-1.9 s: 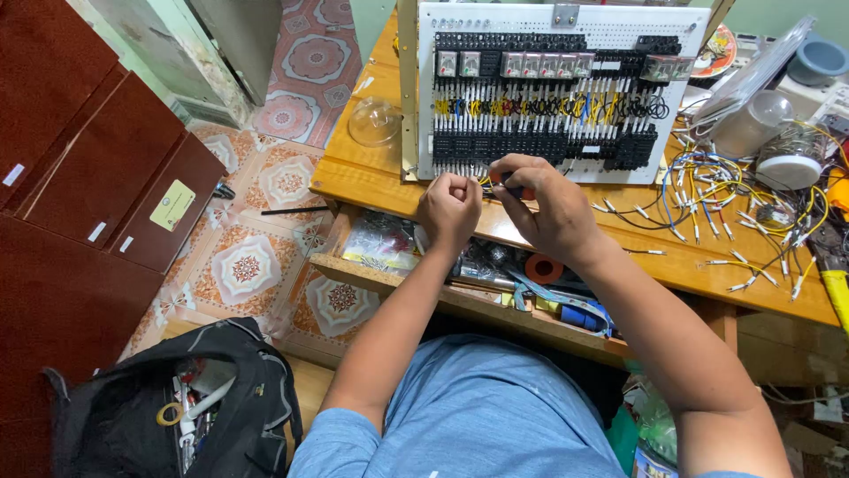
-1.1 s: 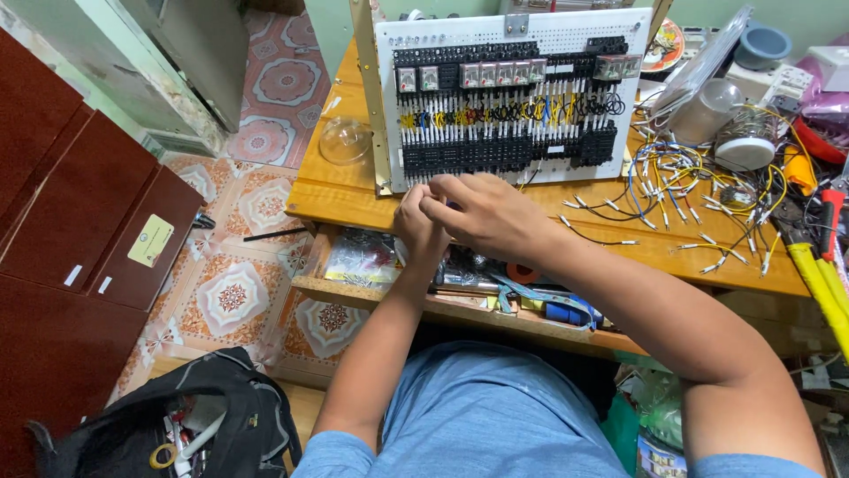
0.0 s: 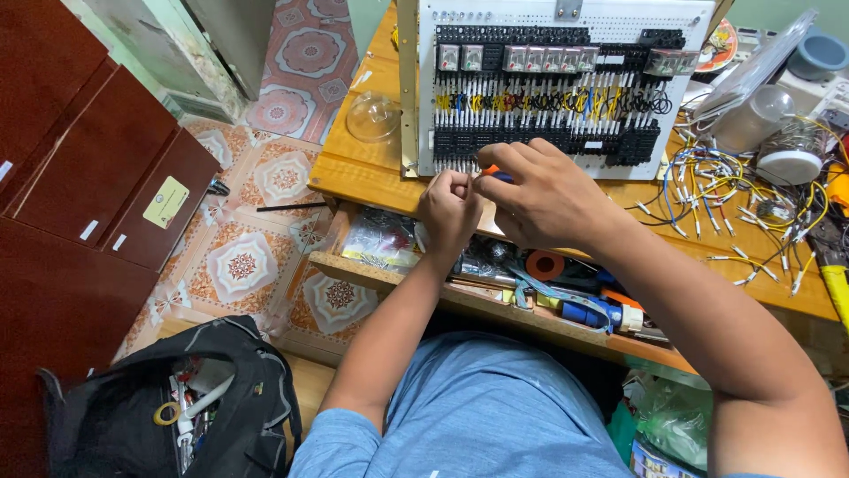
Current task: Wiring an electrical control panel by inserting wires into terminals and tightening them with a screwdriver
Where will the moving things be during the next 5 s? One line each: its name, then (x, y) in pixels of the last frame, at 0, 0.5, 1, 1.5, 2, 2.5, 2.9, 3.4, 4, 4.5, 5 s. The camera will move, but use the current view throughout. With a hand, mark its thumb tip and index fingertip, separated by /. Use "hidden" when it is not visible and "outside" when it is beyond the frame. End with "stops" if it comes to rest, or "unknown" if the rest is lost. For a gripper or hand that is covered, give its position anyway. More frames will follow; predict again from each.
orange and blue screwdriver: (494, 173) (496, 173) (481, 184) (488, 174) (504, 175) (521, 176) (563, 205) (517, 232) stops
bunch of yellow and black wires with white ferrules: (475, 181) (478, 180) hidden hidden hidden (508, 191) (505, 189) (491, 185) (490, 188) (497, 183) (496, 184)
left hand: (475, 180)/(471, 191) (475, 179)/(472, 190) (476, 179)/(475, 181) (471, 185)/(469, 185) (465, 181)/(467, 181) (475, 182)/(473, 184) (479, 181)/(472, 186) (478, 182)/(475, 190) (491, 196)/(498, 181) (493, 186)/(493, 185) (493, 185)/(492, 186)
right hand: (499, 202)/(487, 189) (502, 203)/(490, 195) (492, 207)/(483, 192) (483, 195)/(482, 179) (482, 200)/(482, 190) (491, 175)/(507, 166) (563, 156)/(565, 163) (498, 185)/(494, 191) (501, 183)/(497, 186) (506, 175)/(503, 176) (500, 181)/(500, 184)

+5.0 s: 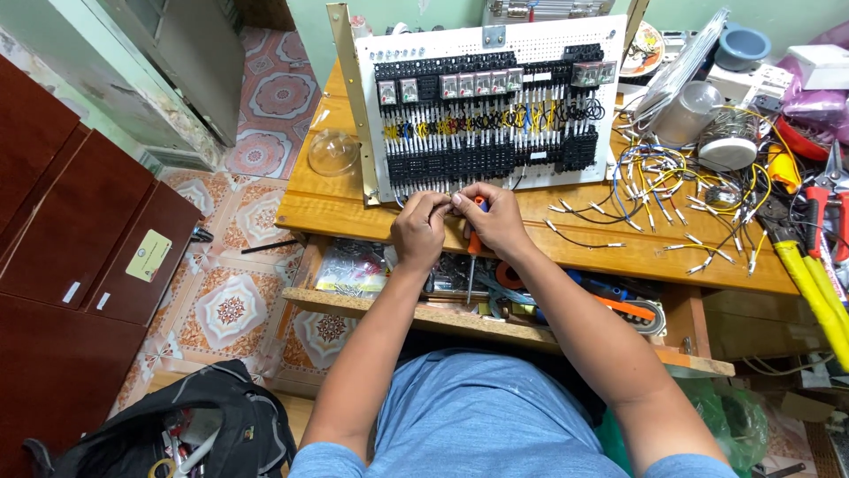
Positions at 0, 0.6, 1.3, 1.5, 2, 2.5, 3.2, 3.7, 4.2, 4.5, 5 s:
orange and blue screwdriver: (474, 243) (482, 239) (484, 240) (483, 241) (486, 240) hidden hidden (555, 235) (478, 192) (468, 191) (465, 208)
bunch of yellow and black wires with white ferrules: (451, 200) (453, 201) (456, 202) (458, 199) (458, 199) (472, 203) (472, 203) (469, 203) (468, 201) (465, 205) hidden
right hand: (454, 197)/(455, 199) (465, 188)/(463, 188) (463, 188)/(462, 191) (464, 188)/(463, 189) (468, 187)/(467, 186) (604, 389)/(608, 409) (635, 468)/(662, 454) (574, 208)/(577, 176) (479, 201)/(478, 187) (468, 204)/(462, 191) (456, 214)/(446, 206)

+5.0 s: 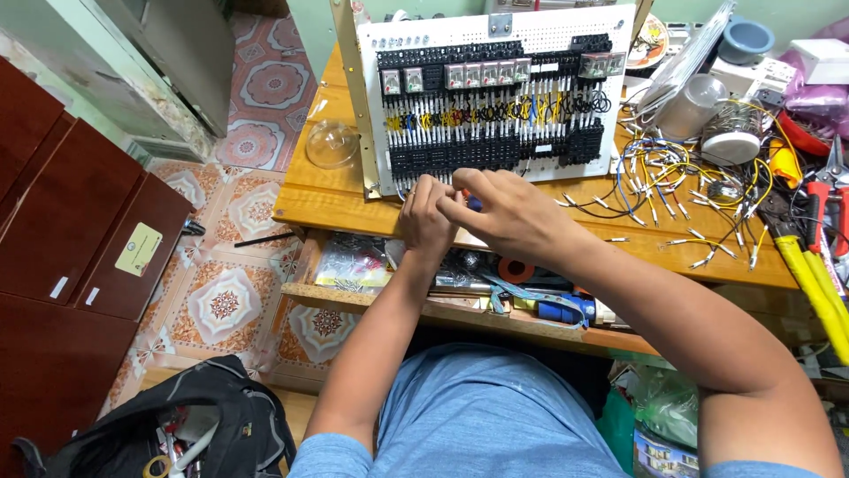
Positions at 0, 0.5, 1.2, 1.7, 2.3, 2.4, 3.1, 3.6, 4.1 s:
orange and blue screwdriver: (470, 200) (472, 191) (471, 194) (489, 177) (500, 171) (499, 171) (481, 178) (473, 193) (472, 192)
right hand: (460, 207)/(450, 198) (470, 208)/(454, 200) (465, 207)/(452, 196) (485, 189)/(476, 179) (509, 167)/(501, 166) (506, 168)/(500, 167) (486, 184)/(480, 182) (481, 212)/(465, 202) (467, 218)/(466, 200)

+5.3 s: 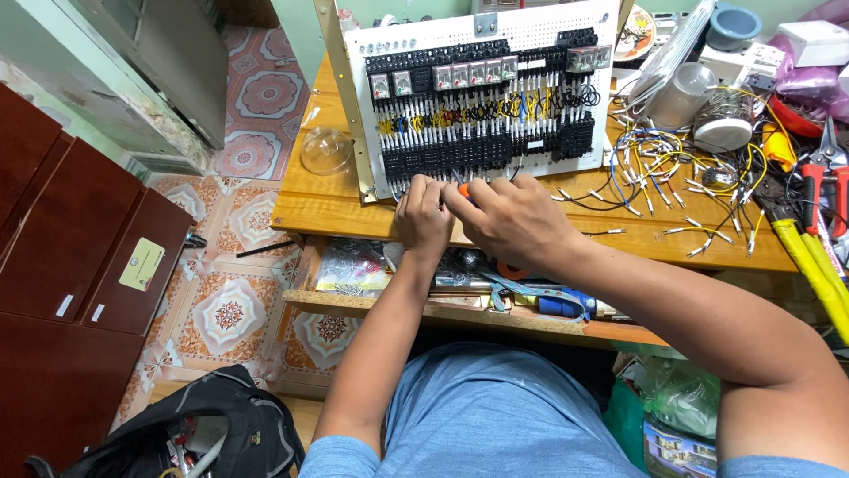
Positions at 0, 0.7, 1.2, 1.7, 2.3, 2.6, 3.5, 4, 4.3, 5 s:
orange and blue screwdriver: (463, 191) (464, 189) (462, 190) (462, 184) (463, 186) (462, 184) (509, 176) (539, 182) (523, 196) (516, 200)
right hand: (466, 219)/(455, 195) (471, 218)/(459, 195) (474, 213)/(468, 202) (466, 203)/(478, 197) (466, 207)/(480, 195) (466, 209)/(482, 200) (513, 172)/(527, 163) (551, 158)/(554, 165) (528, 174)/(532, 181) (517, 183)/(524, 189)

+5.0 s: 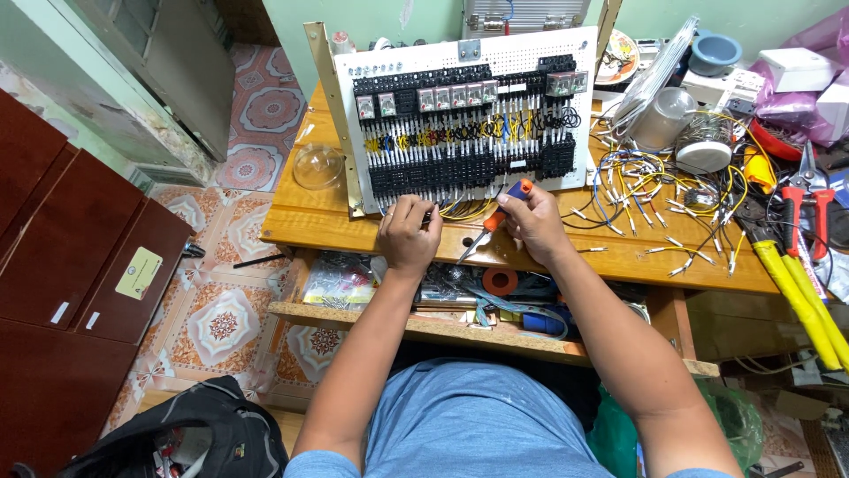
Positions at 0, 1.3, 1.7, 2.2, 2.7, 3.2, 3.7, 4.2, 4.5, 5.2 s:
left hand: (432, 209)/(431, 213) (429, 207)/(425, 203) (431, 207)/(420, 202) (432, 207)/(419, 203) (429, 202)/(414, 199) (415, 205)/(416, 202) (413, 207)/(417, 200) (412, 206)/(413, 199) (418, 206)/(414, 201) (420, 206)/(415, 202)

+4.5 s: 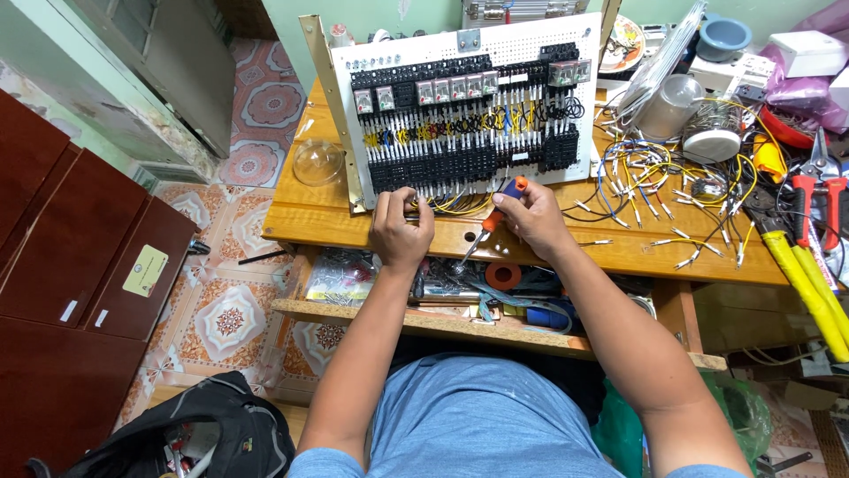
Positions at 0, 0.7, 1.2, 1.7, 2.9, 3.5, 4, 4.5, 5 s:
orange and blue screwdriver: (495, 216) (495, 217) (494, 218) (493, 218) (493, 219) (505, 207) (618, 218) (656, 279) (650, 291)
bunch of yellow and black wires with white ferrules: (446, 206) (446, 205) (446, 205) (447, 205) (449, 205) (447, 206) (448, 204) (424, 204) (424, 204)
left hand: (418, 201)/(414, 196) (420, 200)/(414, 196) (425, 200)/(415, 196) (433, 200)/(414, 196) (436, 201)/(422, 195) (427, 201)/(427, 198) (428, 207)/(434, 198) (495, 235)/(477, 201) (522, 260)/(488, 204)
right hand: (493, 196)/(503, 203) (492, 197)/(502, 204) (493, 196)/(502, 204) (492, 198)/(502, 205) (492, 200)/(502, 207) (509, 183)/(515, 192) (644, 192)/(637, 197) (684, 260)/(672, 265) (681, 274)/(672, 280)

